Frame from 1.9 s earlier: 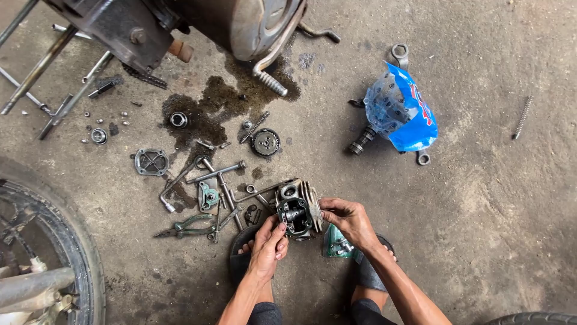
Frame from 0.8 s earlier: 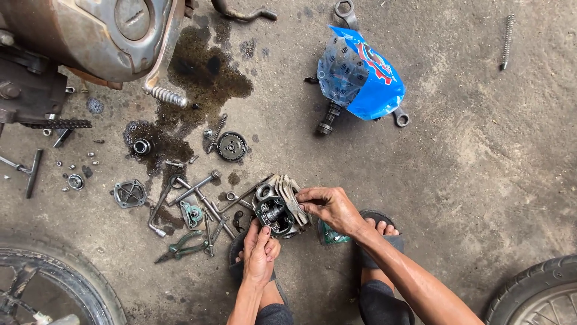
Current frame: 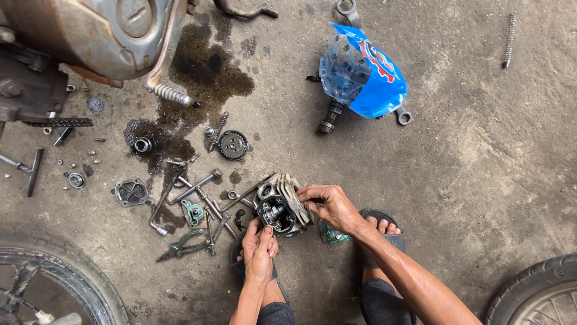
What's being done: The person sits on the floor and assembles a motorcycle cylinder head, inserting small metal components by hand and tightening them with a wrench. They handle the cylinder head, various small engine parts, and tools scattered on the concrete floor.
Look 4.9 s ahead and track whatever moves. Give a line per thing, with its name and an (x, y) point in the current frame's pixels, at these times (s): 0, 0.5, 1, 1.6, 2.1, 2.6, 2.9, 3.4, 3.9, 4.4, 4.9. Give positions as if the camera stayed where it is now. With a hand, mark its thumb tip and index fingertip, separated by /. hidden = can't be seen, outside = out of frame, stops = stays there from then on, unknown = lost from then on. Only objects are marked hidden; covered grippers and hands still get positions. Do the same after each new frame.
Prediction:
steel rocker arm: (240, 218) (240, 218) (235, 220) (249, 249) (276, 265) (240, 257) (232, 254) (248, 254) (289, 273) (283, 264) (295, 223)
left hand: (269, 228)/(269, 217) (253, 230)/(254, 221) (234, 231)/(228, 224) (243, 256)/(251, 255) (271, 271)/(281, 266) (240, 264)/(246, 249) (224, 261)/(232, 248) (245, 259)/(250, 246) (274, 278)/(288, 276) (270, 274)/(271, 251) (240, 261)/(246, 248)
right hand: (304, 204)/(297, 202) (300, 196)/(306, 207) (301, 202)/(297, 201) (267, 239)/(258, 208) (271, 196)/(259, 177) (235, 266)/(238, 292) (251, 254)/(245, 240) (252, 252)/(255, 266) (319, 269)/(289, 272) (287, 274)/(283, 263) (302, 236)/(304, 230)

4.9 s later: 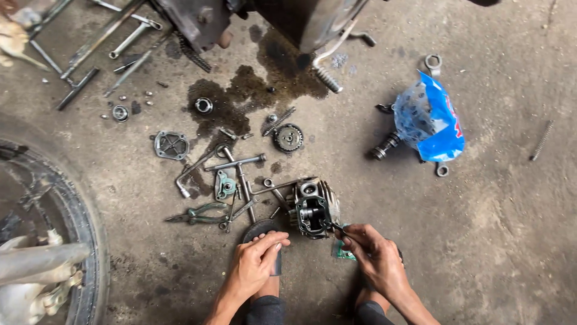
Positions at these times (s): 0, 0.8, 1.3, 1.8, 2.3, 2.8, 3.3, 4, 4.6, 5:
blue and clear plastic bag: (428, 119) (428, 119) (428, 119) (428, 119) (445, 123) (555, 126) (492, 145) stops
small green plastic parts bag: (343, 247) (343, 247) (343, 247) (343, 247) (343, 247) (343, 247) (343, 247) (353, 231) (345, 236) (345, 236)
steel rocker arm: (335, 227) (321, 224) (313, 211) (311, 208) (311, 209) (314, 210) hidden hidden hidden hidden
short steel rocker shaft pin: (228, 153) (228, 153) (228, 153) (228, 153) (228, 153) (228, 153) (228, 153) (226, 148) (242, 205) hidden
left hand: (277, 246)/(286, 235) (306, 217)/(317, 213) (311, 215)/(307, 219) (311, 212)/(303, 219) (309, 212)/(304, 218) (314, 214)/(307, 220) (202, 218)/(198, 213) (234, 149)/(227, 153) (241, 208)/(240, 193) (325, 229)/(340, 216)
right hand: (345, 242)/(346, 236) (322, 233)/(321, 230) (334, 207)/(335, 196) (412, 182)/(413, 178) (443, 158)/(439, 154) (515, 165)/(518, 161) (436, 204)/(427, 223) (359, 248)/(361, 238) (366, 251)/(364, 239) (360, 251)/(336, 225)

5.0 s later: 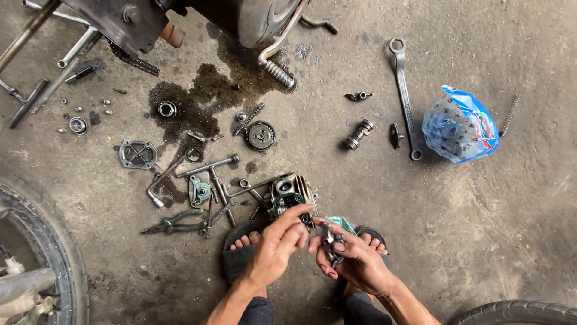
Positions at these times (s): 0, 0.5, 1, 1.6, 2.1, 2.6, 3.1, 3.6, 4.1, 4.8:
shiny steel rocker arm: (331, 242) (311, 242) (305, 235) (301, 222) (302, 229) (315, 218) (311, 218) (299, 212) (294, 206) (294, 204)
left hand: (300, 228)/(313, 212) (300, 239)/(301, 234) (291, 241)/(294, 231) (289, 236)/(289, 231) (277, 230)/(288, 226) (290, 217)/(286, 211) (294, 213)/(288, 210) (289, 225)/(285, 217) stops
right hand: (335, 246)/(312, 221) (310, 254)/(312, 237) (315, 237)/(314, 232) (307, 223)/(308, 210) (312, 239)/(312, 231) (318, 232)/(324, 227) (314, 229)/(321, 227) (305, 221)/(311, 220) (296, 223)/(301, 220) (297, 223)/(299, 221)

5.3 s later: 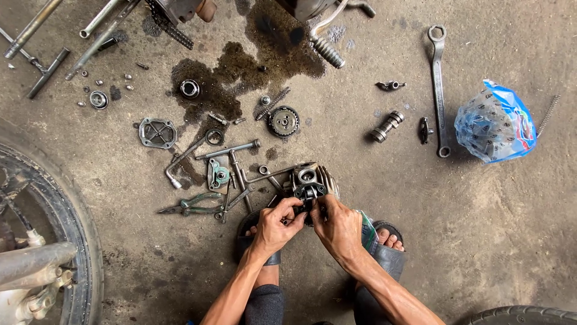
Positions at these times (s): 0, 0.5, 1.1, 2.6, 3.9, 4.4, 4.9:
short steel rocker shaft pin: hidden hidden hidden (267, 211) (284, 194) stops
left hand: (304, 214)/(302, 206) (305, 215)/(302, 206) (307, 205)/(308, 200) (271, 216)/(265, 202) (280, 199)/(281, 191) stops

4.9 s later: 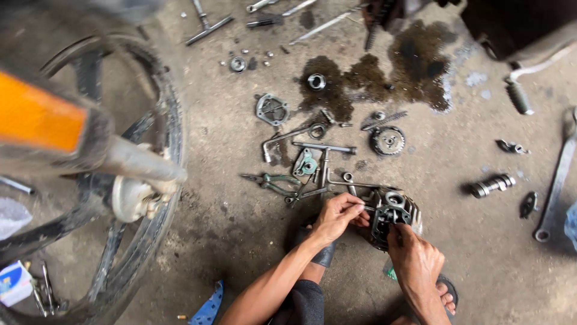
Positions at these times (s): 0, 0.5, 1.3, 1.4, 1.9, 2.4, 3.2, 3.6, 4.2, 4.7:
left hand: (363, 208)/(364, 206) (364, 208)/(367, 203) (364, 207)/(365, 205) (363, 207)/(365, 205) (363, 206)/(365, 205) (367, 208)/(366, 206) (369, 207)/(373, 209) (371, 209)/(373, 209) (370, 212)/(374, 206) (374, 211)/(377, 207)
right hand: (393, 230)/(398, 232) (394, 227)/(401, 227) (394, 227)/(400, 228) (393, 228)/(400, 229) (391, 228)/(397, 234) (391, 228)/(397, 236) (392, 228)/(398, 230) (394, 226)/(414, 224) (400, 230)/(408, 224) (404, 232)/(408, 225)

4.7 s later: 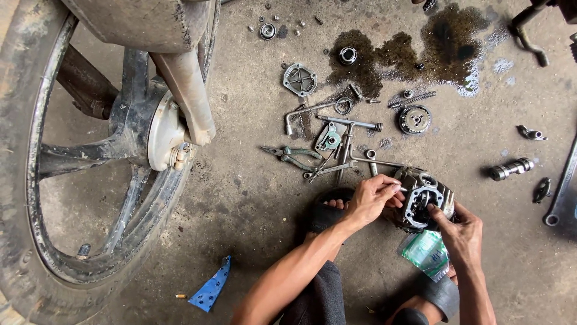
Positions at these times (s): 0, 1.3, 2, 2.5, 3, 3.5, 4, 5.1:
motorcycle cylinder head: (424, 200) (425, 205) (420, 203) (422, 185) (419, 201) (417, 194) stops
shiny steel rocker arm: (423, 200) (426, 204) hidden hidden (425, 200) (413, 196) (417, 196) (409, 196)
left hand: (398, 188)/(400, 184) (400, 196)/(402, 198) (404, 193)/(404, 190) (430, 209)/(425, 200) (399, 209)/(384, 186) (402, 206)/(390, 187) (398, 205)/(393, 188) (404, 208)/(392, 187)
right hand: (431, 207)/(432, 202) (425, 209)/(433, 211) (423, 211)/(435, 207) (430, 212)/(429, 209) (436, 206)/(447, 201) (409, 207)/(408, 201) (410, 203)/(406, 203) (409, 209)/(411, 216)

